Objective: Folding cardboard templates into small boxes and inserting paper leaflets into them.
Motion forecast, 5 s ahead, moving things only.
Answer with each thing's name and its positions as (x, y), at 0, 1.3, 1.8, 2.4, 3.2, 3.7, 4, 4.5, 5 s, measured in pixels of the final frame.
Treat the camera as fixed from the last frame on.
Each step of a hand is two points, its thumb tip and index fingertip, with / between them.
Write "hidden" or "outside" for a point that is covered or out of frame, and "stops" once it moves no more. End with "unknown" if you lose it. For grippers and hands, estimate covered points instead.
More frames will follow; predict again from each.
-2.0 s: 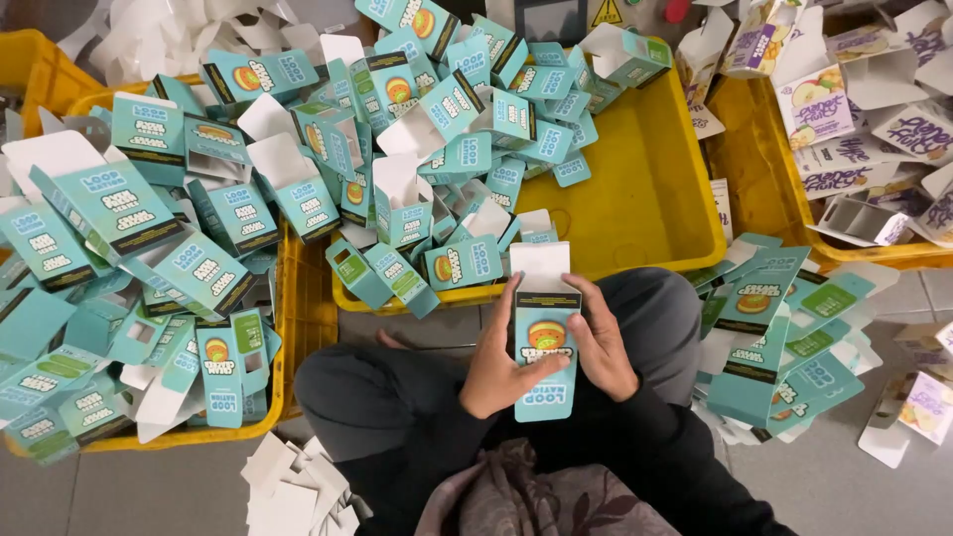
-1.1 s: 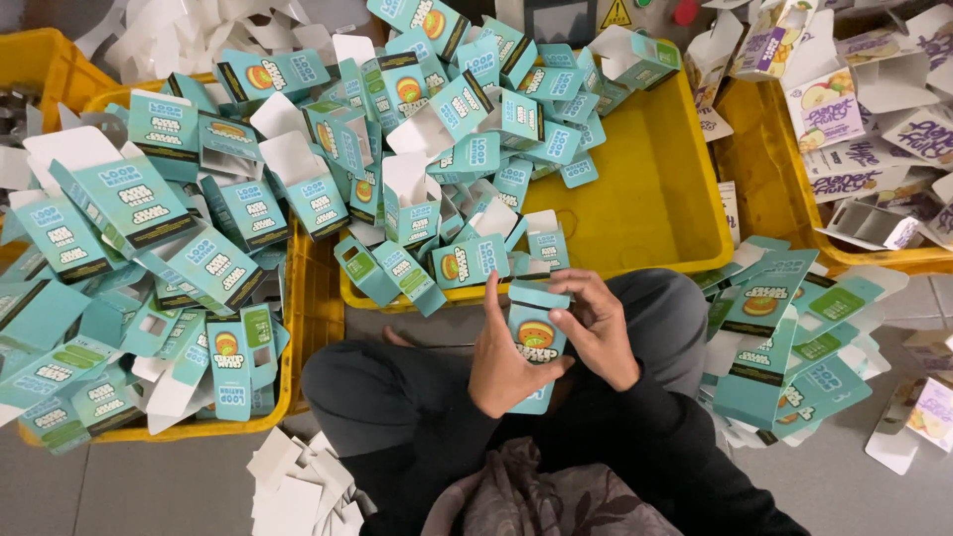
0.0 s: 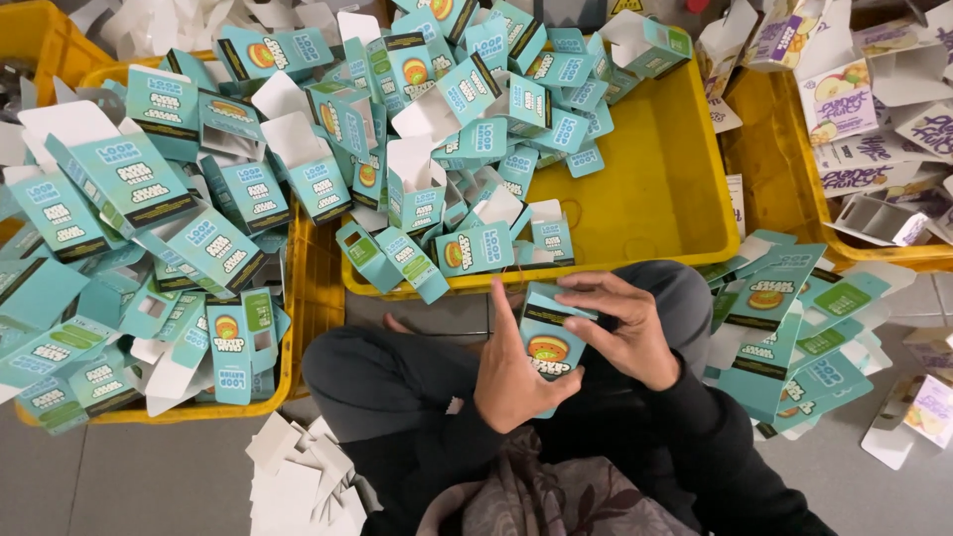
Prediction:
teal cardboard box: (551, 337) (540, 328) (514, 352) (544, 341) (544, 342) (547, 342) (552, 341) (552, 343) (572, 324)
stack of white paper leaflets: (304, 478) (304, 478) (304, 478) (304, 478) (314, 495) (322, 499) (322, 503) (320, 515) outside
left hand: (581, 372)/(492, 278) (549, 387)/(480, 298) (530, 379)/(472, 332) (249, 496)/(206, 510) (316, 489)/(264, 508) (321, 492)/(273, 520) (317, 510)/(283, 532) (315, 522)/(296, 532) outside/(209, 509)
right hand: (567, 321)/(559, 299) (551, 288)/(534, 301) (517, 383)/(502, 339) (561, 371)/(543, 324) (553, 376)/(547, 329) (554, 371)/(551, 327) (557, 371)/(555, 326) (549, 375)/(557, 330) (577, 360)/(570, 317)

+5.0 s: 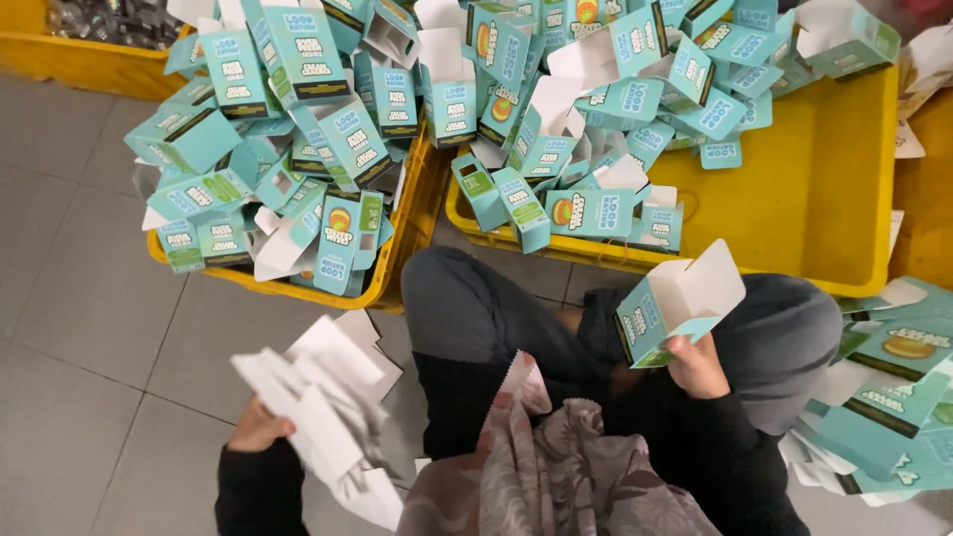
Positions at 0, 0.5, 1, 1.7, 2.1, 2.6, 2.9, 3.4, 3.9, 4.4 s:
teal cardboard box: (673, 308) (799, 329) (740, 312) (684, 125) (695, 152) (698, 176) (715, 183) (750, 199) (765, 207) (758, 204)
stack of white paper leaflets: (320, 417) (579, 349) (587, 367) (655, 364) stops
white paper leaflet: hidden hidden hidden hidden hidden (831, 198) (808, 271) (800, 298) (815, 297) (872, 223)
left hand: (302, 431)/(294, 376) (586, 326)/(580, 298) (600, 353)/(584, 322) (698, 182)/(663, 113) (704, 183)/(671, 128) (718, 206)/(674, 148) (728, 217)/(699, 155) (764, 242)/(729, 180) (772, 251)/(744, 185) (765, 244)/(736, 182)
right hand: (669, 344)/(672, 301) (793, 368)/(797, 307) (727, 355)/(744, 301) (609, 293)/(608, 280) (584, 336)/(593, 291) (863, 194)/(878, 196) (816, 294)/(813, 288) (772, 324)/(796, 307) (798, 316)/(813, 283) (867, 239)/(893, 207)

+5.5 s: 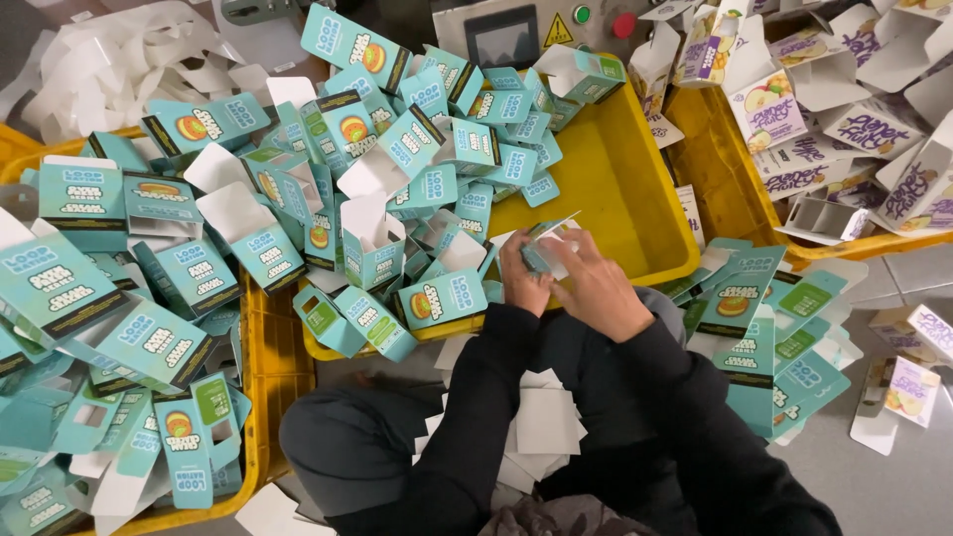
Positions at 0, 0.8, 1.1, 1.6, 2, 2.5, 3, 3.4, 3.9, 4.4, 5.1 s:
teal cardboard box: (545, 250) (542, 246) (541, 246) (543, 248) (543, 249) (545, 249) (540, 246) (542, 245) (539, 248) (595, 217) (593, 233)
left hand: (555, 269)/(531, 241) (551, 268)/(524, 234) (547, 271)/(520, 237) (548, 271)/(528, 237) (555, 263)/(531, 241) (551, 258)/(529, 240) (552, 254)/(528, 238) (553, 258)/(530, 238) (549, 254)/(527, 241) (574, 267)/(536, 226) (561, 301)/(550, 274)
right hand: (558, 287)/(547, 248) (557, 253)/(533, 248) (555, 254)/(530, 247) (549, 253)/(535, 256) (558, 249)/(547, 256) (558, 251)/(547, 255) (560, 245)/(549, 242) (543, 251)/(553, 237) (548, 261)/(534, 245) (587, 240)/(592, 212) (597, 247)/(597, 228)

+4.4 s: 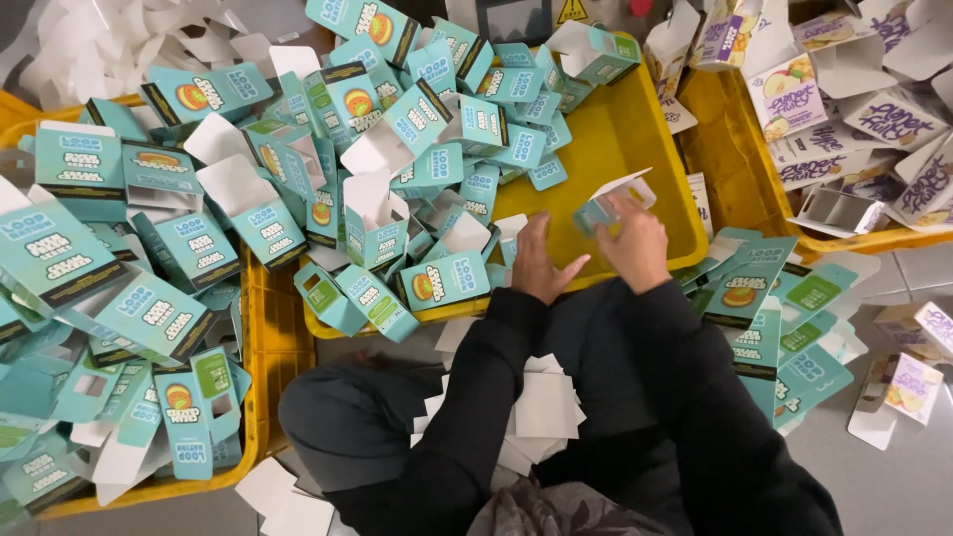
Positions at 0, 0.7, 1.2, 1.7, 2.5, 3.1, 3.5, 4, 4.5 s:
teal cardboard box: (609, 205) (606, 222) (613, 245) stops
white paper leaflet: hidden hidden hidden (542, 411) (540, 416) (531, 418) (530, 366) (518, 361) (570, 310)
teal cardboard box: (744, 286) (744, 286) (744, 286) (744, 286) (744, 286) (744, 286) (744, 286) (737, 274) (721, 300)
few loose white leaflets: (283, 499) (283, 499) (283, 499) (283, 500) (299, 511) stops
left hand: (586, 256)/(549, 213) (574, 288)/(563, 261) (370, 434)/(350, 418) (306, 524)/(257, 480) (314, 515)/(283, 475) (312, 513)/(293, 490) (436, 438)/(416, 379) (516, 372)/(478, 325) (566, 370)/(566, 297)
right hand: (600, 228)/(606, 200) (609, 236)/(610, 217) (546, 381)/(531, 346) (553, 411)/(540, 378) (553, 413)/(540, 382) (548, 403)/(543, 389) (562, 376)/(565, 367) (734, 297)/(769, 280) (752, 322)/(776, 266)

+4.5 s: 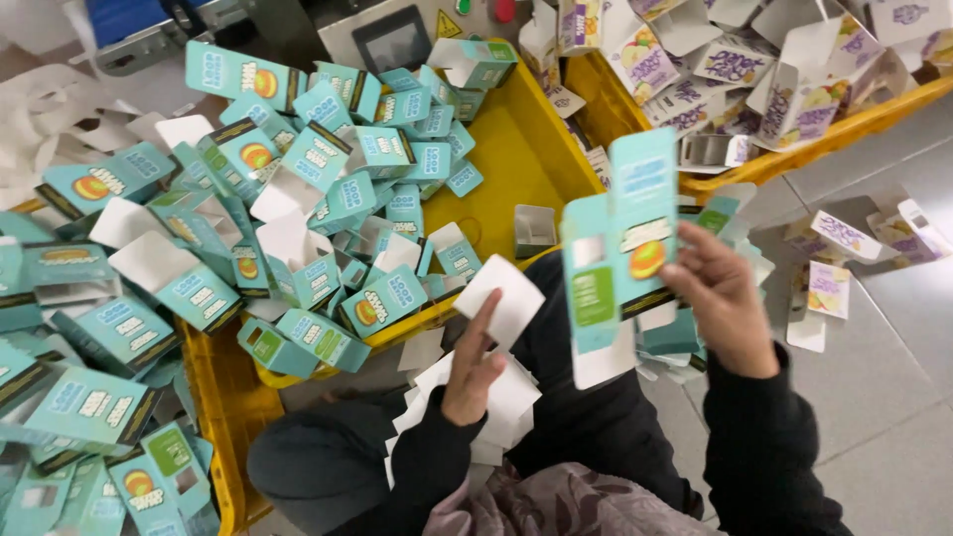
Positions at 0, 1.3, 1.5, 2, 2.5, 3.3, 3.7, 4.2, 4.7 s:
white paper leaflet: (499, 299) hidden hidden (396, 289) (411, 306) (433, 299) stops
teal cardboard box: (622, 256) (453, 304) (477, 336) (481, 331) (477, 359) (483, 377) (489, 384) (484, 383) (476, 388)
left hand: (503, 357)/(497, 288) (429, 288)/(431, 284) (443, 312)/(447, 291) (517, 365)/(419, 290) (501, 387)/(443, 302) (506, 382)/(445, 310) (515, 398)/(460, 315) (499, 395)/(451, 316) (490, 391)/(441, 313)
right hand: (656, 269)/(663, 214) (527, 316)/(501, 265) (513, 332)/(468, 338) (505, 314)/(513, 243) (497, 329)/(484, 313) (499, 317)/(493, 312) (492, 309)/(479, 308) (501, 314)/(483, 305) (485, 356)/(469, 306)

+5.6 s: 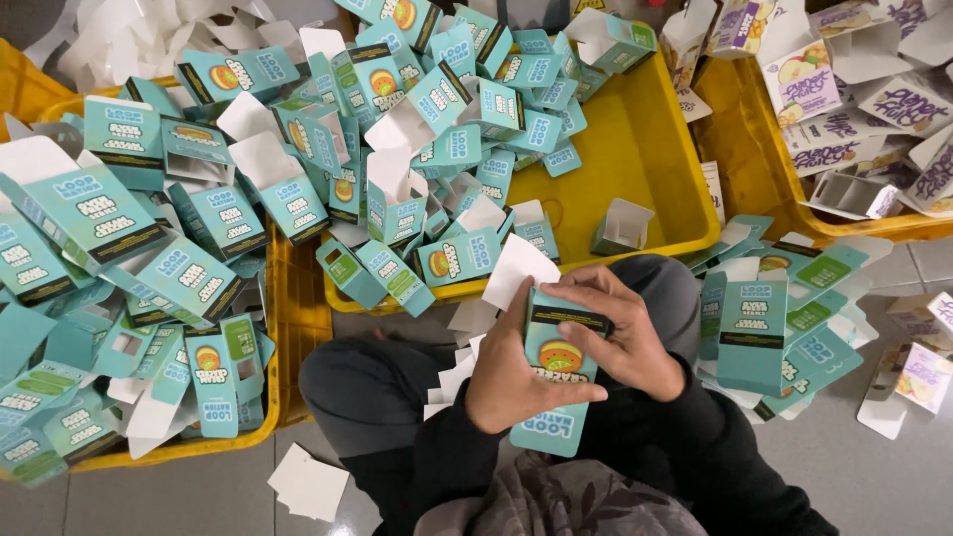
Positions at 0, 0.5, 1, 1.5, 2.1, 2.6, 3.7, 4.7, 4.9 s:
white paper leaflet: (520, 272) (520, 274) (519, 272) (501, 263) (549, 271) (568, 284) (563, 298) (575, 271) (554, 292)
teal cardboard box: (558, 365) (559, 353) (558, 351) (544, 343) (537, 371) (551, 369) (522, 316) (507, 295) (510, 294)
left hand: (609, 392)/(531, 275) (591, 378)/(537, 277) (588, 378)/(536, 277) (583, 363)/(518, 262) (532, 416)/(546, 284) (563, 428)/(551, 288) (490, 294)/(544, 301) (475, 278)/(510, 277) (479, 279)/(510, 279)
right hand: (561, 324)/(546, 286) (574, 308)/(551, 288) (570, 329)/(545, 284) (587, 325)/(568, 287) (586, 283)/(577, 273) (581, 297)/(580, 308) (564, 289)/(566, 246) (575, 294)/(589, 232) (560, 307)/(542, 277)

